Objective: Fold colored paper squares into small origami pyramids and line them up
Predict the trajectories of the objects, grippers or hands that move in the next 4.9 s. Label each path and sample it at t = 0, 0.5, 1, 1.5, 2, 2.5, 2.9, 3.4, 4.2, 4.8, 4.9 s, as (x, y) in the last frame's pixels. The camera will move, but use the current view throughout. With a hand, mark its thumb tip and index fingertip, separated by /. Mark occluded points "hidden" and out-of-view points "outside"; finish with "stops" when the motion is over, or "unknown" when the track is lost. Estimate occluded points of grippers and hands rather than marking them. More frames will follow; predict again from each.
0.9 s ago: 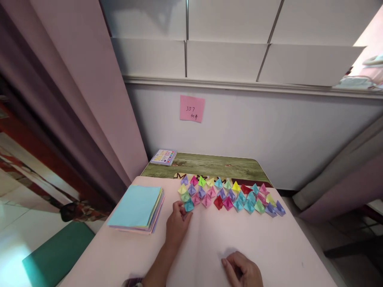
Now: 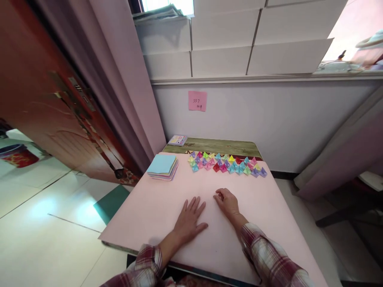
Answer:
light blue paper square: (162, 163) (162, 163) (162, 163) (162, 163) (161, 164) (162, 163) (161, 164) (164, 162) (207, 196) (207, 192) (207, 192)
left hand: (205, 227)/(206, 205) (205, 226)/(206, 204) (180, 192)/(181, 187) (169, 174)/(165, 170) (167, 172)/(164, 171) (161, 168)/(157, 174) (159, 164)/(158, 172) (155, 157)/(157, 158) (198, 216)/(200, 196) (197, 196)/(198, 184) (198, 196)/(200, 190)
right hand: (217, 196)/(217, 194) (216, 194)/(218, 185) (216, 198)/(219, 191) (216, 198)/(219, 191) (217, 198)/(219, 191) (216, 198)/(219, 191) (216, 198)/(219, 191) (217, 196)/(219, 190) (219, 205)/(214, 201) (218, 196)/(221, 186) (214, 195)/(218, 186)

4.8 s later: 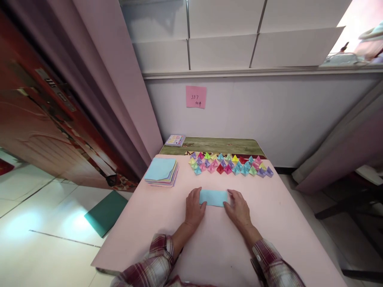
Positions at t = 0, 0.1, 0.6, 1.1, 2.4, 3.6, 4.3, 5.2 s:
light blue paper square: (214, 198) (214, 197) (212, 196) (214, 195) (218, 198) (223, 206) (224, 206) (224, 213)
left hand: (204, 202)/(203, 189) (204, 202)/(206, 195) (203, 200)/(201, 191) (212, 192)/(215, 194) (220, 196)/(222, 201) (226, 209)/(224, 204) (222, 205)/(220, 197) (220, 204)/(217, 207)
right hand: (226, 200)/(228, 190) (222, 199)/(225, 190) (219, 198)/(223, 198) (225, 198)/(227, 189) (232, 211)/(233, 207) (224, 205)/(222, 204) (227, 206)/(228, 192) (230, 196)/(228, 196)

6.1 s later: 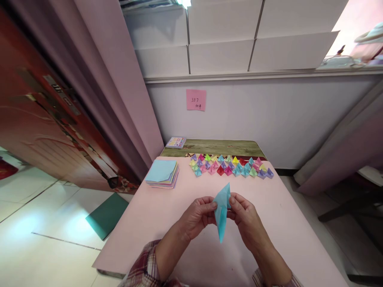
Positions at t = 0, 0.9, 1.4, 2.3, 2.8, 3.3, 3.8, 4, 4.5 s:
light blue paper square: (222, 210) (219, 217) (220, 208) (215, 219) (211, 208) (221, 203) (218, 202) (218, 203) (220, 208)
left hand: (218, 204)/(220, 206) (218, 207)/(215, 210) (215, 194)/(216, 204) (216, 197)/(217, 206) (212, 195)/(213, 195) (215, 199)/(216, 189) (216, 209)/(216, 194) (217, 212)/(215, 196) (218, 205)/(214, 202)
right hand: (229, 198)/(221, 198) (222, 209)/(222, 202) (222, 207)/(220, 203) (224, 209)/(217, 203) (231, 201)/(228, 197) (228, 197)/(229, 197) (225, 214)/(223, 198) (224, 212)/(223, 198) (226, 202)/(225, 206)

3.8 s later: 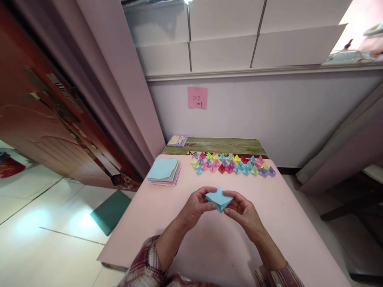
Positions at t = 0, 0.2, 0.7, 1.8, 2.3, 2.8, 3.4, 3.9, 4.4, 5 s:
light blue paper square: (220, 199) (219, 200) (221, 204) (223, 204) (218, 201) (219, 204) (218, 205) (217, 207) (216, 203) (221, 202)
left hand: (217, 206)/(217, 191) (218, 209)/(216, 193) (219, 202)/(215, 199) (217, 200)/(213, 193) (217, 191)/(214, 198) (218, 198)/(216, 200) (217, 199)/(216, 199) (217, 201)/(216, 201) (216, 198)/(212, 201) (221, 204)/(217, 201)
right hand: (226, 210)/(224, 195) (225, 209)/(225, 195) (227, 199)/(226, 203) (230, 199)/(234, 198) (222, 205)/(222, 202) (220, 208)/(219, 207) (224, 208)/(222, 205) (228, 204)/(224, 207) (235, 197)/(229, 205) (224, 206)/(223, 207)

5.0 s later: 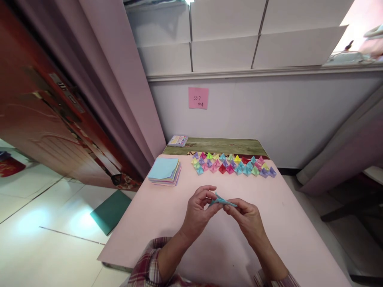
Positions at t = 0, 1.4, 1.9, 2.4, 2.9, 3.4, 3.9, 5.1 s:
left hand: (222, 204)/(218, 200) (216, 194)/(217, 204) (225, 207)/(216, 200) (223, 203)/(217, 198) (224, 201)/(223, 203) (221, 206)/(221, 212) (220, 206)/(219, 212) (226, 207)/(225, 211)
right hand: (225, 206)/(224, 207) (226, 202)/(227, 209) (230, 199)/(229, 203) (230, 200)/(229, 204) (228, 202)/(228, 204) (225, 205)/(225, 209) (227, 204)/(229, 211) (224, 204)/(221, 198)

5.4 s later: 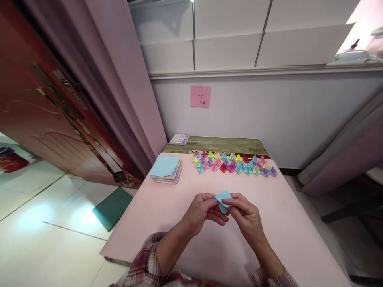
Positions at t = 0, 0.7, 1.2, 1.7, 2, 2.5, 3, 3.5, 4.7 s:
light blue paper square: (224, 200) (223, 199) (220, 194) (219, 195) (219, 194) (221, 192) (220, 193) (223, 196) (224, 217)
left hand: (223, 199)/(226, 208) (227, 207)/(226, 206) (223, 199)/(218, 196) (220, 189)/(218, 194) (217, 188)/(216, 193) (224, 196)/(219, 191) (220, 195)/(217, 188) (223, 199)/(221, 192) (222, 218)/(223, 221)
right hand: (229, 206)/(222, 201) (225, 205)/(222, 194) (224, 199)/(222, 201) (222, 192)/(222, 196) (225, 194)/(224, 188) (227, 196)/(225, 193) (223, 198)/(224, 198) (226, 199)/(228, 201) (227, 218)/(223, 220)

